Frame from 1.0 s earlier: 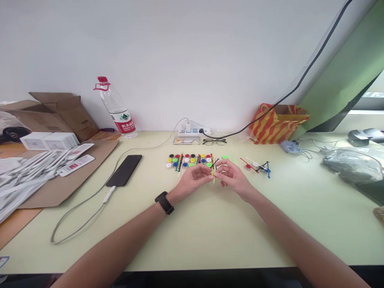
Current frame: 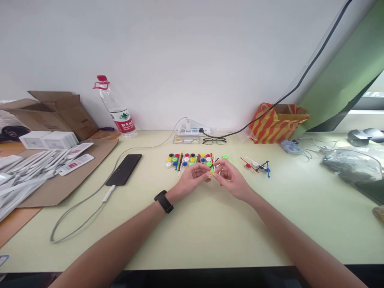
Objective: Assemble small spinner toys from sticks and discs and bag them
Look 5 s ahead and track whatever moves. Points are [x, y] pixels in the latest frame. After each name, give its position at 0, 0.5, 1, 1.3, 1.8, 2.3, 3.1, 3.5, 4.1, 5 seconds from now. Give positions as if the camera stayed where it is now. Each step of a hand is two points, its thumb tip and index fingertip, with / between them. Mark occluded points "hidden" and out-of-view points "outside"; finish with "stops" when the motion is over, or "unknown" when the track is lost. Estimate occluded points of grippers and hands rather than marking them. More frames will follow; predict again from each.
yellow spinner toy: [212, 173] [211, 172] [212, 171] [213, 172] [239, 162] [253, 162] hidden hidden [253, 166] [253, 166]
left hand: [213, 175]/[212, 172] [211, 173]/[211, 171] [212, 174]/[212, 172] [212, 175]/[212, 173] [216, 181]/[216, 177] [216, 183]/[216, 180] [216, 184]/[216, 181] [206, 175]/[207, 173] [213, 187]/[216, 175] [213, 187]/[216, 177]
right hand: [214, 175]/[214, 167] [222, 167]/[220, 157] [215, 174]/[215, 165] [214, 176]/[214, 167] [240, 166]/[237, 162] [254, 166]/[253, 161] [238, 167]/[235, 168] [237, 165]/[236, 164] [220, 175]/[216, 168] [221, 174]/[215, 169]

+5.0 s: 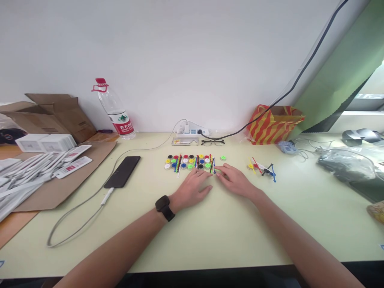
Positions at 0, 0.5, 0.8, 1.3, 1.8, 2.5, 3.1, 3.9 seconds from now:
green disc: [223, 158] [223, 158] [223, 158] [223, 158] [223, 158] [220, 169] [216, 179] [210, 186]
green stick: hidden hidden hidden hidden hidden [220, 187] [217, 177] [205, 188]
left hand: [211, 188]/[214, 178] [212, 189]/[217, 179] [212, 188]/[215, 188] [212, 188]/[213, 191] [211, 188]/[213, 191] [219, 202]/[219, 180] [209, 180]/[212, 180] [211, 183]/[213, 186]
right hand: [219, 175]/[214, 170] [229, 163]/[225, 167] [237, 160]/[235, 160] [234, 161]/[230, 161] [234, 160]/[229, 160] [226, 180]/[225, 184] [216, 183]/[215, 181] [216, 183]/[212, 180]

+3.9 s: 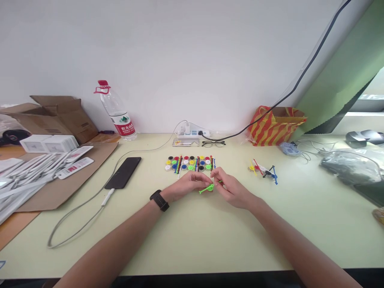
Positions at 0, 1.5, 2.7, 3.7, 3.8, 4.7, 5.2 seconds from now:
green disc: [211, 188] [208, 182] [210, 171] [210, 172] [211, 177] stops
green stick: [205, 190] [210, 181] [209, 174] [210, 173] [211, 178] [211, 182] [211, 181]
left hand: [212, 185]/[214, 187] [212, 187]/[210, 184] [208, 176]/[208, 170] [209, 177]/[208, 172] [209, 179]/[210, 174] [209, 179]/[209, 175] [211, 181]/[211, 177]
right hand: [217, 184]/[213, 182] [216, 184]/[213, 182] [218, 170]/[213, 161] [220, 175]/[222, 169] [215, 178]/[219, 171] [219, 177]/[220, 165] [214, 180]/[216, 173]

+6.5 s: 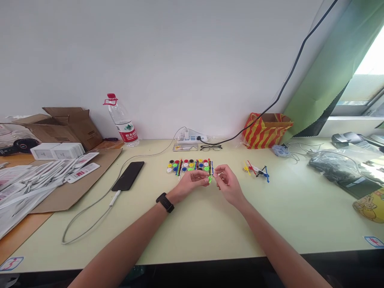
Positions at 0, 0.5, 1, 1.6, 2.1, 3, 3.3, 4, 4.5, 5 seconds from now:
green disc: [210, 179] [208, 175] [209, 178] [209, 177] [209, 179] [211, 180] [213, 180] [237, 175] stops
green stick: [210, 180] [208, 175] [209, 179] [209, 177] [208, 185] [212, 184] [216, 186] [238, 173] stops
clear plastic bag: hidden hidden hidden hidden hidden hidden hidden [242, 142] [242, 142] [246, 135]
right hand: [215, 175]/[216, 173] [218, 172]/[214, 168] [211, 178]/[214, 171] [217, 176]/[214, 172] [211, 179]/[212, 173] [211, 179]/[212, 172] [213, 179]/[213, 170] [239, 159]/[239, 157] [245, 154]/[244, 148] [256, 132]/[255, 130]

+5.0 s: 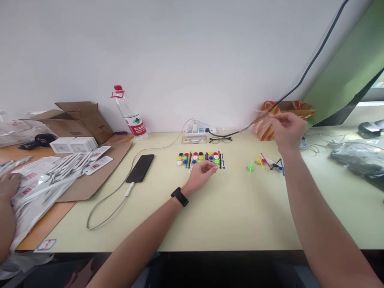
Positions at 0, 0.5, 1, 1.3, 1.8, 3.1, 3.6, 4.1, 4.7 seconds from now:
clear plastic bag: [263, 124] [225, 145] [222, 145] [222, 140] [215, 134] [223, 139] [227, 125] [222, 127] [214, 151]
left hand: [220, 168]/[218, 169] [220, 145]/[213, 133] [217, 120]/[216, 132] [210, 124]/[209, 123] [200, 114]/[198, 124] [238, 162]/[239, 158] [227, 122]/[230, 125] [220, 120]/[221, 124] [216, 144]/[213, 151]
right hand: [274, 121]/[273, 119] [232, 130]/[233, 127] [232, 121]/[228, 121] [230, 132]/[232, 137] [231, 137]/[236, 143] [230, 138]/[217, 127] [257, 133]/[219, 125] [269, 135]/[230, 122] [252, 161]/[251, 159]

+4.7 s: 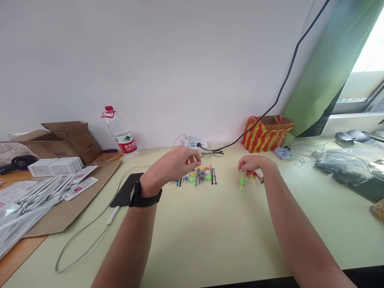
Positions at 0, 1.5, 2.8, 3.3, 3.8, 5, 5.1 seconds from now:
yellow spinner toy: [249, 175] [249, 175] [249, 175] [246, 166] [218, 151] [202, 185] [201, 185]
green disc: [242, 182] [217, 150] [202, 189] [201, 199] [197, 188] stops
green stick: [242, 178] [222, 142] [201, 187] [202, 198] [197, 186] stops
clear plastic bag: [200, 170] [205, 172] [203, 179] [204, 193] [202, 182] stops
left hand: [201, 163]/[199, 169] [211, 169]/[209, 173] [207, 168]/[204, 175] [212, 178]/[209, 186] [206, 171]/[204, 176] stops
right hand: [242, 175]/[241, 173] [231, 136]/[225, 134] [246, 165]/[244, 162] [244, 161]/[243, 159] [223, 148]/[221, 143] [254, 166]/[252, 164] unknown

